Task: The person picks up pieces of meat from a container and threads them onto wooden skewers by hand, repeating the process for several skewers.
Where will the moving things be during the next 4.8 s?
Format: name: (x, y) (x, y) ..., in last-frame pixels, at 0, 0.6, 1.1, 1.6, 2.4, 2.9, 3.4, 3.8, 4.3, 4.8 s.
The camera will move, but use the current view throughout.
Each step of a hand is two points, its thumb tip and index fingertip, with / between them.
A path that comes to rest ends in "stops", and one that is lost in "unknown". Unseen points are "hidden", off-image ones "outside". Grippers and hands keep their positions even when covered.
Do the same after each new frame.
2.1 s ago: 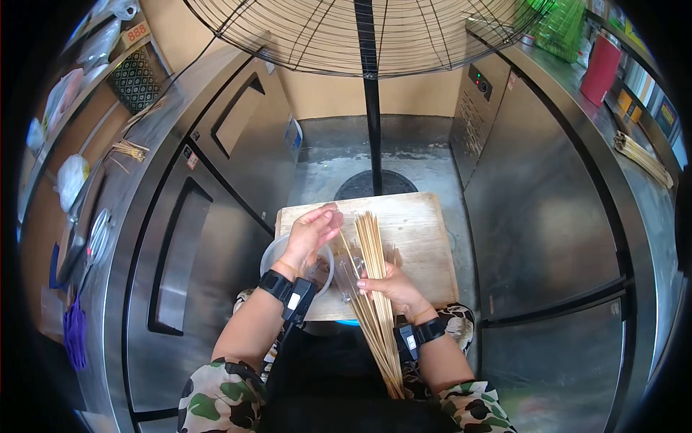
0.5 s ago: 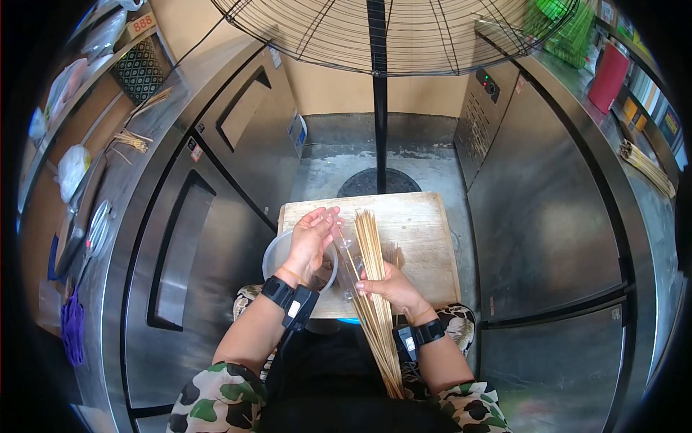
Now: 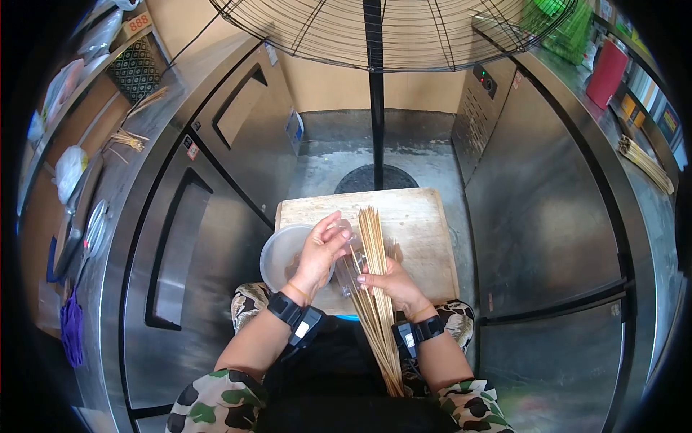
thin slice of meat: (345, 233) (357, 264) hidden hidden hidden hidden hidden hidden hidden hidden
thin slice of meat: hidden hidden hidden (304, 266) (301, 257) (305, 249) (316, 227) (326, 209) (340, 207) (343, 218)
left hand: (346, 233)/(341, 214) (344, 273)/(347, 252) (307, 274)/(300, 263) (294, 254)/(301, 248) (299, 248)/(302, 252) (299, 232)/(304, 237) (312, 211)/(321, 208) (314, 193)/(321, 191) (344, 207)/(349, 195) (335, 208)/(340, 203)

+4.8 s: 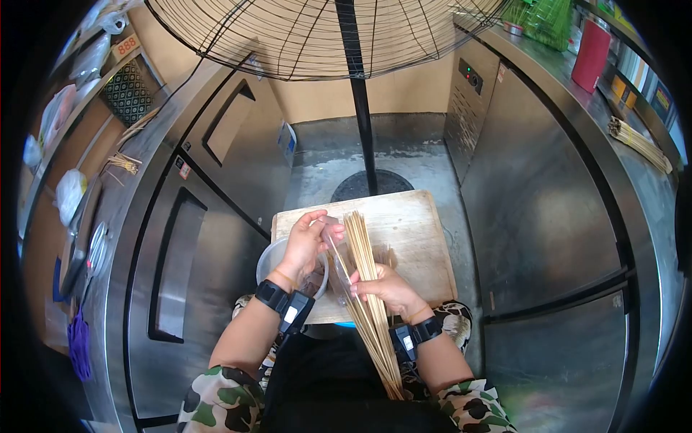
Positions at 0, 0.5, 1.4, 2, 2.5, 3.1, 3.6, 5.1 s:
thin slice of meat: (332, 226) (333, 234) (343, 240) hidden hidden hidden hidden hidden
thin slice of meat: hidden hidden hidden hidden hidden (281, 239) (319, 214) (336, 241)
left hand: (323, 218)/(328, 212) (331, 231)/(332, 219) (336, 249)/(329, 215) (353, 293)/(367, 269) (303, 270)/(300, 264) (283, 246)/(288, 248) (319, 216)/(323, 209) (329, 233)/(331, 225)
right hand: (353, 287)/(353, 283) (354, 286)/(354, 281) (357, 283)/(357, 277) (358, 282)/(357, 277) (362, 276)/(361, 271) (358, 280)/(359, 274) (355, 283)/(355, 278) (351, 285)/(352, 280)

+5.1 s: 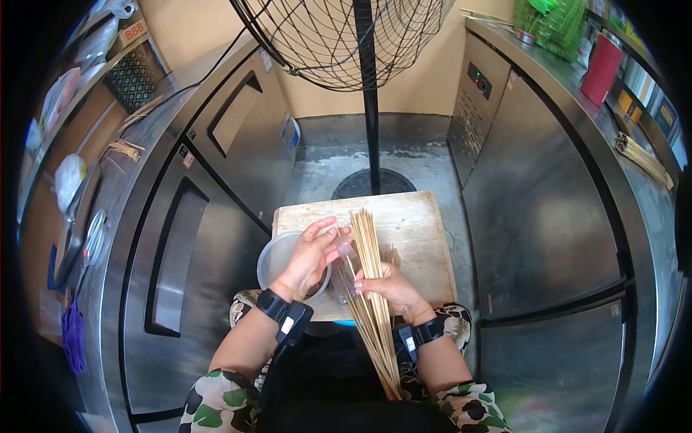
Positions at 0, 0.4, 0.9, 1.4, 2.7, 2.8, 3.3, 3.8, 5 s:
thin slice of meat: hidden hidden hidden hidden hidden hidden (304, 281) (309, 216) (345, 247)
left hand: (335, 231)/(337, 222) (334, 226)/(331, 215) (334, 227)/(335, 221) (350, 250)/(338, 236) (303, 294)/(304, 285) (303, 290)/(306, 287) (295, 288)/(297, 285) (308, 225)/(315, 220) (341, 234)/(346, 230)

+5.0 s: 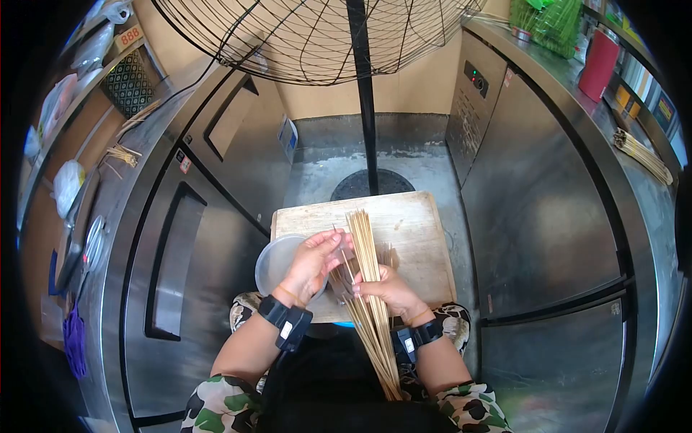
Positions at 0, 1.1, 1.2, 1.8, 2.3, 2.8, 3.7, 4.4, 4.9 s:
thin slice of meat: hidden hidden hidden hidden (301, 269) (291, 267) (290, 257) (329, 218) (334, 229)
left hand: (337, 236)/(343, 232) (346, 259)/(333, 242) (349, 270)/(341, 252) (307, 286)/(304, 278) (298, 264)/(299, 263) (288, 272)/(288, 263) (287, 248)/(294, 247) (326, 214)/(334, 212) (332, 225)/(336, 228)

